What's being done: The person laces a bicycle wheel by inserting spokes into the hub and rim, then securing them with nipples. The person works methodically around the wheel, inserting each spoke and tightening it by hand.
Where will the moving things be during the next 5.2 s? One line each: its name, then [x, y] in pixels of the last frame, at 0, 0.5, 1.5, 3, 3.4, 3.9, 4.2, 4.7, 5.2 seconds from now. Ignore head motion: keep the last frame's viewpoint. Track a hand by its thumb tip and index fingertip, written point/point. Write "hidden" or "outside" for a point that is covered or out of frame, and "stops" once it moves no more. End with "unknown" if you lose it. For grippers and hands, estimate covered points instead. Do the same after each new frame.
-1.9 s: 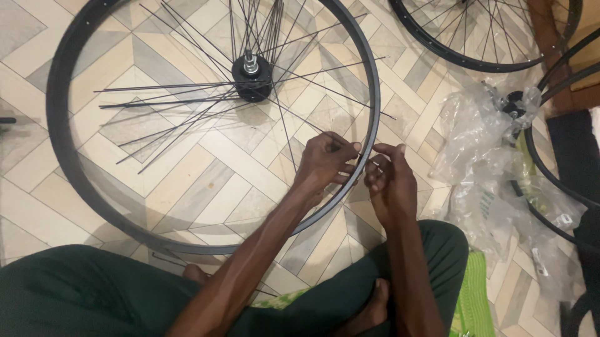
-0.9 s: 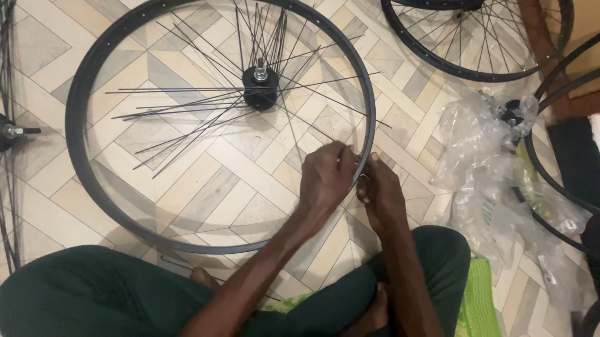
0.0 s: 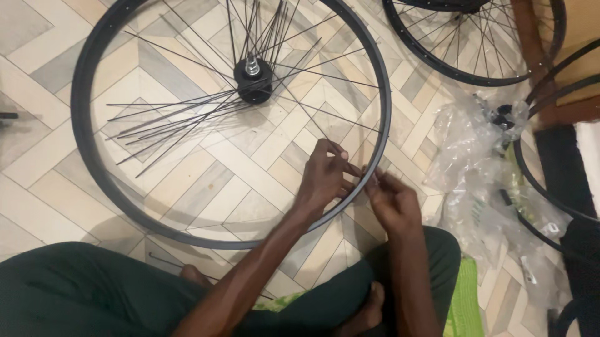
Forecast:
left hand: [345, 151]/[344, 154] [352, 148]/[349, 150] [353, 150]/[347, 155] [347, 146]/[345, 152] [303, 130]/[294, 115] [241, 121]/[239, 109] [271, 126]/[263, 119] [243, 133]/[240, 120] [236, 121]/[235, 115]
right hand: [381, 174]/[373, 166] [373, 198]/[370, 197] [372, 164]/[366, 165] [376, 158]/[364, 165] [342, 173]/[351, 156] [352, 171]/[360, 152] [356, 169]/[363, 152] [355, 169]/[361, 153] [352, 172]/[359, 156]

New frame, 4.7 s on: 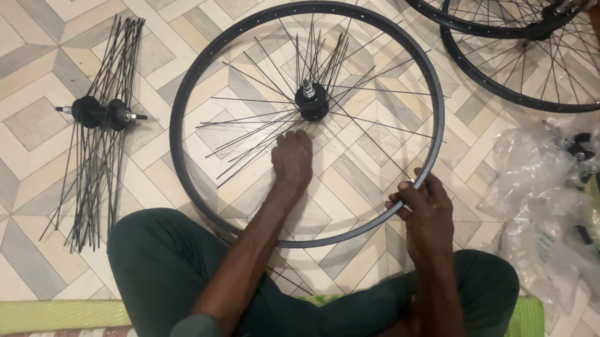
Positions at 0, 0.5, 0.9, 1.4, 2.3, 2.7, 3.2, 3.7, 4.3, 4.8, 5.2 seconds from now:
left hand: [299, 147]/[298, 136] [295, 137]/[295, 131] [318, 145]/[302, 137] [313, 146]/[310, 146] [309, 134]/[306, 127] [298, 131]/[297, 127] [304, 128]/[307, 119] [330, 148]/[324, 151] [351, 122]/[324, 126] [307, 151]/[300, 141] [302, 114]/[298, 100]
right hand: [403, 186]/[410, 172] [399, 188]/[408, 174] [402, 184]/[410, 171] [403, 183]/[411, 169] [400, 183]/[409, 170] [400, 183]/[408, 170] [402, 179]/[409, 164] [403, 177]/[410, 163] [409, 172]/[413, 161] [409, 177]/[412, 166] [412, 178]/[415, 166]

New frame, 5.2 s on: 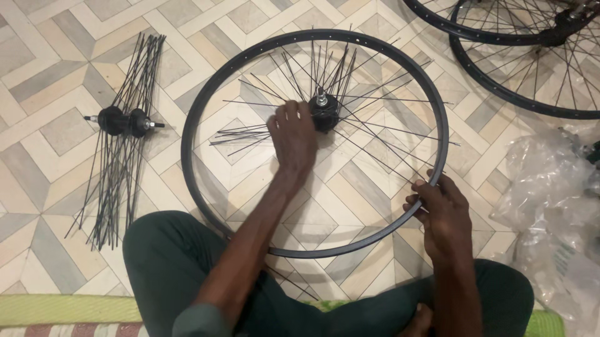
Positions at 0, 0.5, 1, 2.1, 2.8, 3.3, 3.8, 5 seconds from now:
partly laced black bicycle wheel: [322, 114] [323, 114] [322, 114] [323, 114] [316, 114] [312, 113] [309, 112] [317, 114]
left hand: [312, 122]/[307, 109] [299, 120]/[307, 104] [305, 144]/[307, 128] [338, 155]/[346, 136] [410, 171]/[408, 175] [410, 165]/[403, 168] [399, 160]/[398, 166] [406, 177]/[404, 182]
right hand: [421, 185]/[424, 174] [417, 186]/[423, 174] [418, 185]/[422, 174] [417, 181]/[422, 172] [473, 200]/[471, 192] outside outside outside

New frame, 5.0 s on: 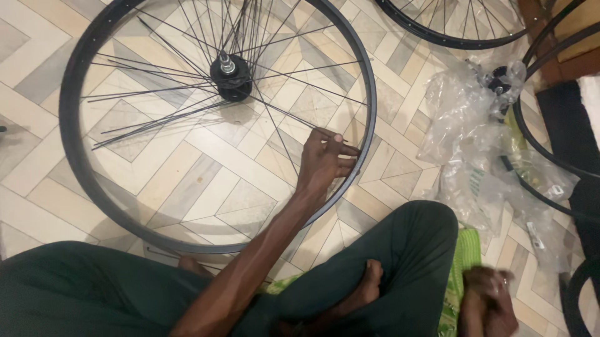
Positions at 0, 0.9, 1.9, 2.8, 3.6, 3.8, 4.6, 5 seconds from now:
left hand: [339, 134]/[339, 139] [343, 141]/[343, 146] [342, 141]/[343, 147] [351, 151]/[348, 139] [339, 140]/[339, 113] [344, 143]/[346, 112] [339, 137]/[342, 127] [341, 138]/[341, 133]
right hand: [498, 281]/[519, 280] [381, 172]/[381, 167] [371, 175]/[376, 166] [357, 164]/[360, 155] [347, 157]/[351, 148] stops

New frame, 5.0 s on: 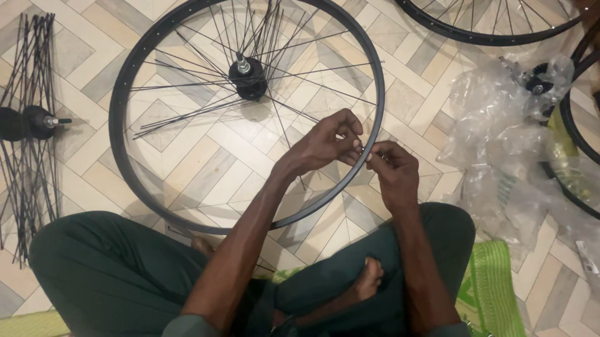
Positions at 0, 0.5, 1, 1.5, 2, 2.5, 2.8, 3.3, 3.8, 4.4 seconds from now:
partly laced black bicycle wheel: [247, 80] [249, 79] [248, 80] [247, 80] [248, 80] [250, 78] [251, 79] [255, 80] [262, 84] [260, 83]
left hand: [357, 138]/[358, 134] [357, 140]/[357, 135] [364, 143]/[369, 123] [363, 141]/[364, 113] [364, 137]/[369, 111] [339, 127]/[326, 98] [326, 160]/[327, 161] [359, 133]/[358, 136] [373, 139]/[372, 145] [377, 138]/[371, 141]
right hand: [368, 155]/[370, 150] [371, 154]/[372, 148] [369, 156]/[372, 147] [366, 158]/[371, 149] [369, 157]/[372, 147] [379, 154]/[378, 143] [381, 149]/[380, 139] [397, 165]/[395, 153] [418, 165]/[414, 158] [394, 164]/[400, 158]

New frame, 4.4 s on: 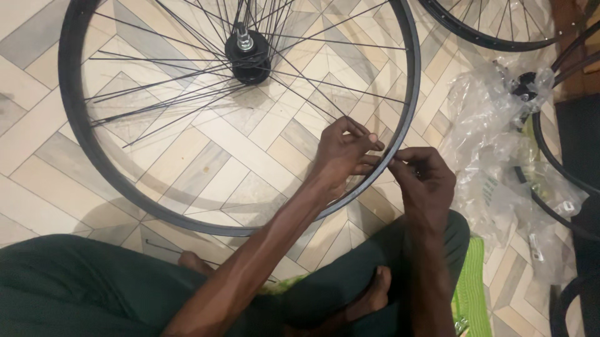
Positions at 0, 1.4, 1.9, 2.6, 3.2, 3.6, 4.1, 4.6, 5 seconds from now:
partly laced black bicycle wheel: [247, 58] [244, 56] [241, 53] [237, 53] [237, 52] [236, 52] [237, 52] [245, 52] [247, 49]
left hand: [374, 133]/[366, 135] [370, 139]/[360, 135] [366, 134]/[370, 117] [357, 141]/[367, 110] [356, 140]/[367, 106] [354, 144]/[369, 107] [348, 133]/[353, 110] [307, 94]/[291, 59] [270, 90]/[274, 72]
right hand: [392, 162]/[398, 157] [379, 159]/[385, 151] [376, 153]/[378, 145] [358, 162]/[361, 150] [356, 157]/[360, 151] [356, 156]/[359, 150] [354, 156]/[358, 151] [363, 153]/[365, 152] [364, 153]/[367, 151]

